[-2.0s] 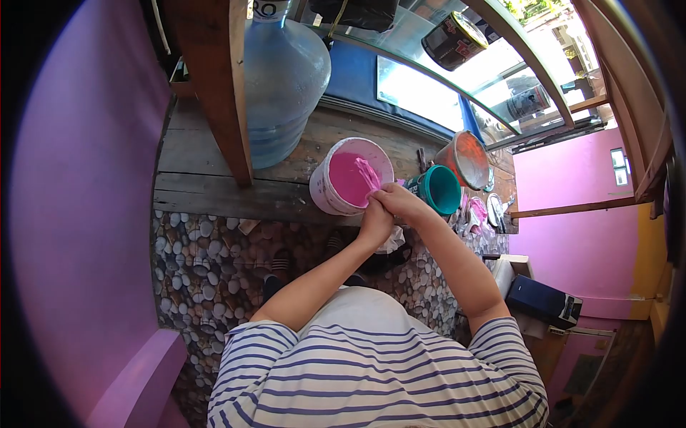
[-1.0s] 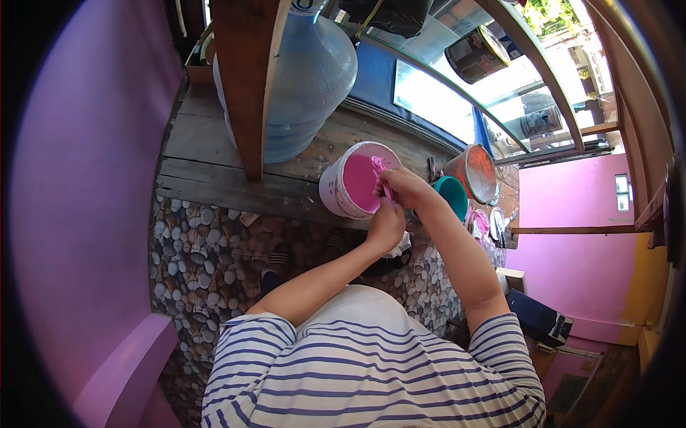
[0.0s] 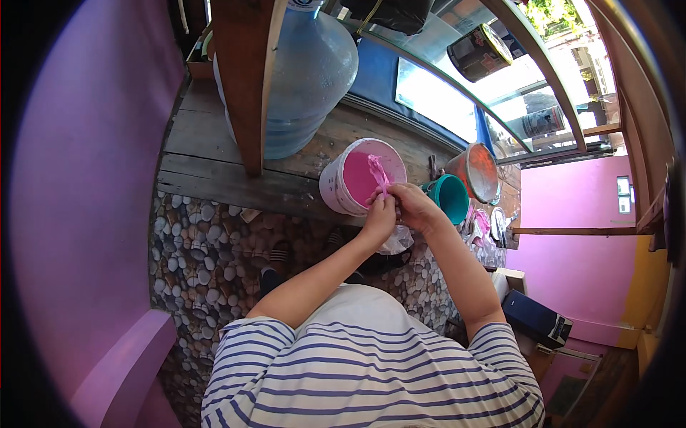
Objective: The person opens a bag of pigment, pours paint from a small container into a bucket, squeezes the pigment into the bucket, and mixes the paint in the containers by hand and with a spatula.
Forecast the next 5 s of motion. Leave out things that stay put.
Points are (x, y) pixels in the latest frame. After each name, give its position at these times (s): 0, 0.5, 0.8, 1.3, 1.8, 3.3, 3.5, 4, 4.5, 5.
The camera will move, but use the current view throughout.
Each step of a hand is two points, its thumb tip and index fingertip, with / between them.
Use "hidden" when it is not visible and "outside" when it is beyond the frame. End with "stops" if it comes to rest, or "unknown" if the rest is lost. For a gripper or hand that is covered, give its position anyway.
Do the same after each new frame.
pink-stained plastic pigment bag: (384, 187) (383, 189) (383, 189) (381, 186) (378, 173) (381, 172) (379, 172) (381, 180) stops
left hand: (389, 193)/(396, 198) (389, 193)/(391, 201) (388, 196)/(388, 202) (387, 194)/(384, 199) (396, 200)/(393, 195) (398, 204)/(390, 200) (396, 203)/(390, 200) (397, 205)/(388, 206) stops
right hand: (388, 186)/(374, 192) (384, 180)/(376, 185) (381, 175)/(376, 177) (378, 171)/(372, 177) (378, 175)/(376, 182) (382, 168)/(383, 177) (380, 166)/(381, 172) (377, 161)/(375, 171) stops

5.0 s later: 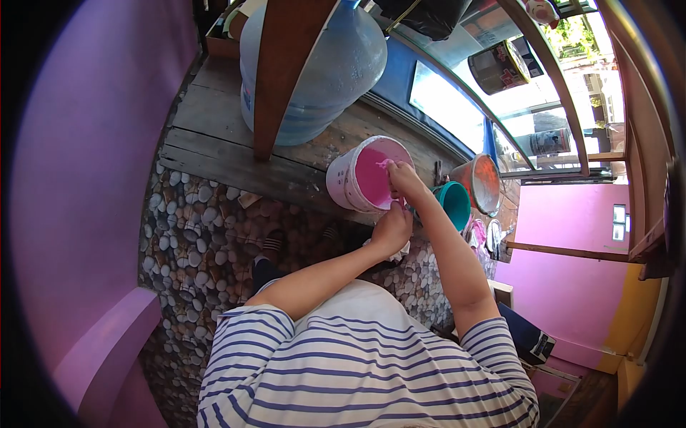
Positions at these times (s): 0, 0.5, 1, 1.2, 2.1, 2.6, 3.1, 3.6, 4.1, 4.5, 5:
pink-stained plastic pigment bag: (392, 182) (395, 186) (398, 193) (396, 183) (418, 217) (502, 260) (487, 253) stops
left hand: (406, 210)/(397, 211) (406, 208)/(398, 210) (402, 210)/(399, 215) (396, 206)/(395, 210) (410, 226)/(403, 214) (436, 227)/(431, 221) (445, 229)/(440, 225) (462, 214)/(460, 214) (453, 201)/(451, 203) (450, 192)/(458, 200) (454, 197)/(458, 202)
right hand: (387, 160)/(387, 173) (391, 162)/(390, 174) (392, 167)/(391, 185) (393, 179)/(396, 187) (426, 186)/(423, 181) (511, 240)/(507, 237) (493, 241)/(493, 240) (486, 218)/(486, 214) (427, 199)/(423, 201) (468, 203)/(453, 199) (451, 212)/(444, 206)

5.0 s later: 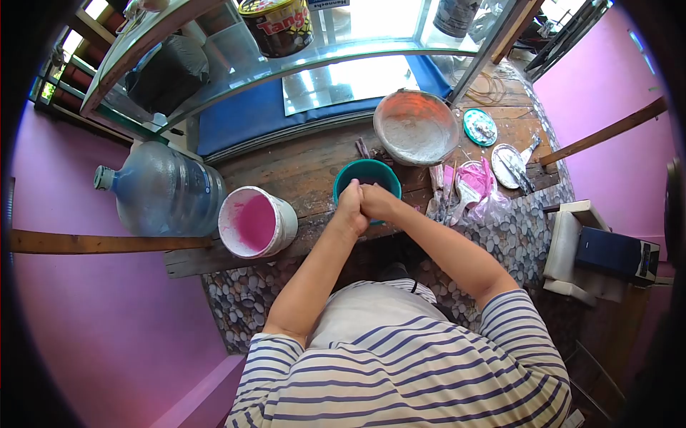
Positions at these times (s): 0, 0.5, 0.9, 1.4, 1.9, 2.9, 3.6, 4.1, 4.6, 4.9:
left hand: (358, 181)/(372, 181) (354, 179)/(371, 178) (359, 184)/(365, 177) (352, 185)/(359, 182) (370, 180)/(364, 182) (376, 189)/(368, 189) (359, 207)/(364, 204) (355, 192)/(354, 189) (385, 199)/(379, 172) (382, 205)/(381, 177)
right hand: (356, 203)/(356, 197) (362, 188)/(360, 186) (363, 197)/(366, 196) (355, 198)/(356, 196) (362, 176)/(369, 189) (377, 178)/(378, 189) (363, 183)/(362, 186) (352, 200)/(351, 196) (370, 167)/(360, 176) (370, 167)/(360, 177)

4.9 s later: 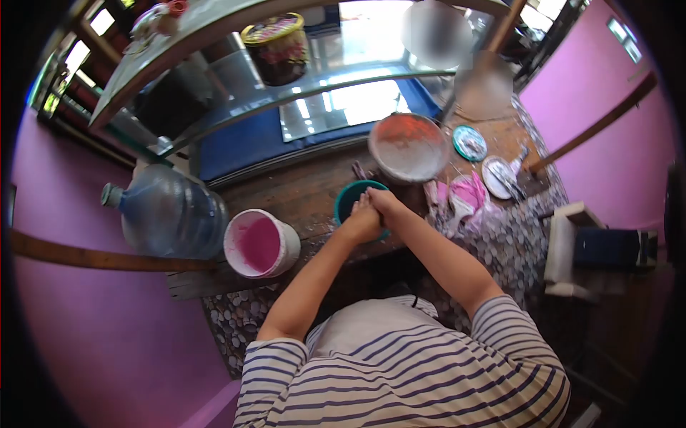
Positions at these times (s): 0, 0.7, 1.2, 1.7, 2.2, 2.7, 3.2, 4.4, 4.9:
spatula with pink-coated blade: (442, 202) (442, 202) (442, 202) (442, 203) (458, 208) (413, 209) (303, 253) hidden hidden
white bucket of pink paint: (260, 244) (260, 244) (260, 244) (260, 244) (260, 244) (260, 244) (264, 244) (267, 258) (267, 258)
left hand: (380, 222)/(378, 196) (365, 185)/(372, 195) (357, 203)/(355, 206) (277, 225)/(284, 228) (220, 257)/(224, 257) (230, 256)/(228, 252) (234, 257)/(230, 249) (240, 269)/(235, 257) (240, 269)/(235, 257)
right hand: (368, 187)/(358, 198) (369, 212)/(369, 195) (437, 219)/(444, 214) (432, 225)/(446, 216) (461, 209)/(466, 211) (423, 241)/(426, 231) (315, 279)/(319, 266) (281, 272)/(282, 270) (282, 261)/(282, 258)

